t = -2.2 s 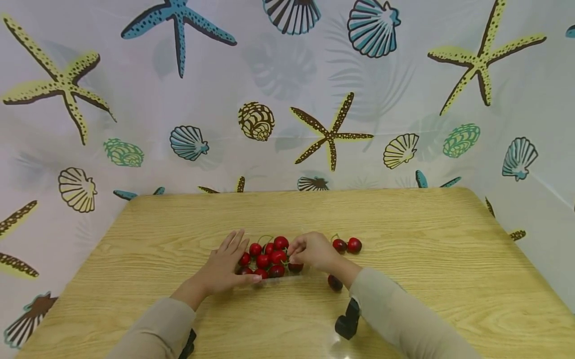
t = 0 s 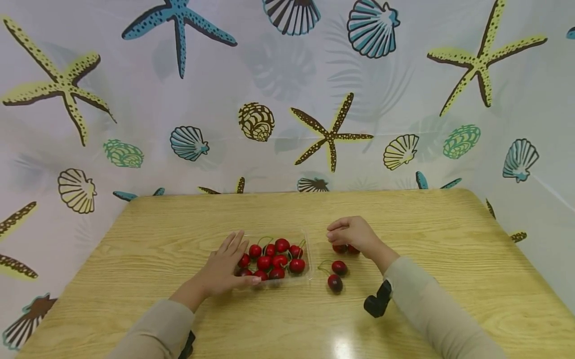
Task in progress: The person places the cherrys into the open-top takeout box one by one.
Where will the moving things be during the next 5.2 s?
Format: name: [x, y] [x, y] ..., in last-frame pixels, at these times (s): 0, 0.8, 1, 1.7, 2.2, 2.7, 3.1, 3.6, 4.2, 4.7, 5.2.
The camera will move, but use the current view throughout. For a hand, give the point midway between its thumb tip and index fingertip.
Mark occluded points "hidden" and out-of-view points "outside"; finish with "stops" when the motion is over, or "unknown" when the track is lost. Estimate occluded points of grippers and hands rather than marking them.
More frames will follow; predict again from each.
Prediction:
pair of red cherries: [347, 248] [347, 248] [347, 248] [346, 250] [347, 251] [346, 246] [338, 245] [320, 247] [301, 254] [291, 264] [291, 269]
right hand: [309, 226] [321, 222] [320, 224] [317, 229] [317, 229] [318, 223] [311, 219] [297, 221] [281, 227] [273, 235] [271, 241]

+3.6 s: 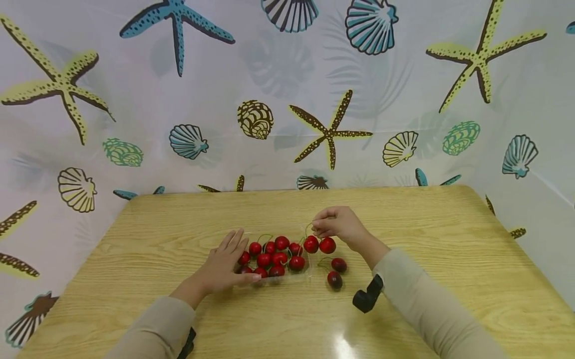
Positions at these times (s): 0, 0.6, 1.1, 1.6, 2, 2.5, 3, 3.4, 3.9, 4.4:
pair of red cherries: [319, 244] [301, 252] [291, 261] [290, 267] stops
right hand: [296, 219] [280, 224] [273, 233] [271, 239] [269, 239] [277, 233] [287, 230] [298, 230] [306, 237] [305, 246]

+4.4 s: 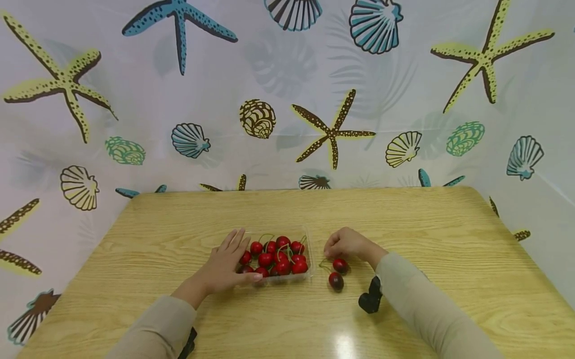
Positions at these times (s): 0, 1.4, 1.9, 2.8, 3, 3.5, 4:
pair of dark red cherries: [338, 273] [338, 267] [334, 258] [295, 250] [289, 251] [282, 252] [280, 254]
right hand: [307, 246] [313, 237] [311, 228] [279, 220] [275, 220] [268, 223] [270, 226]

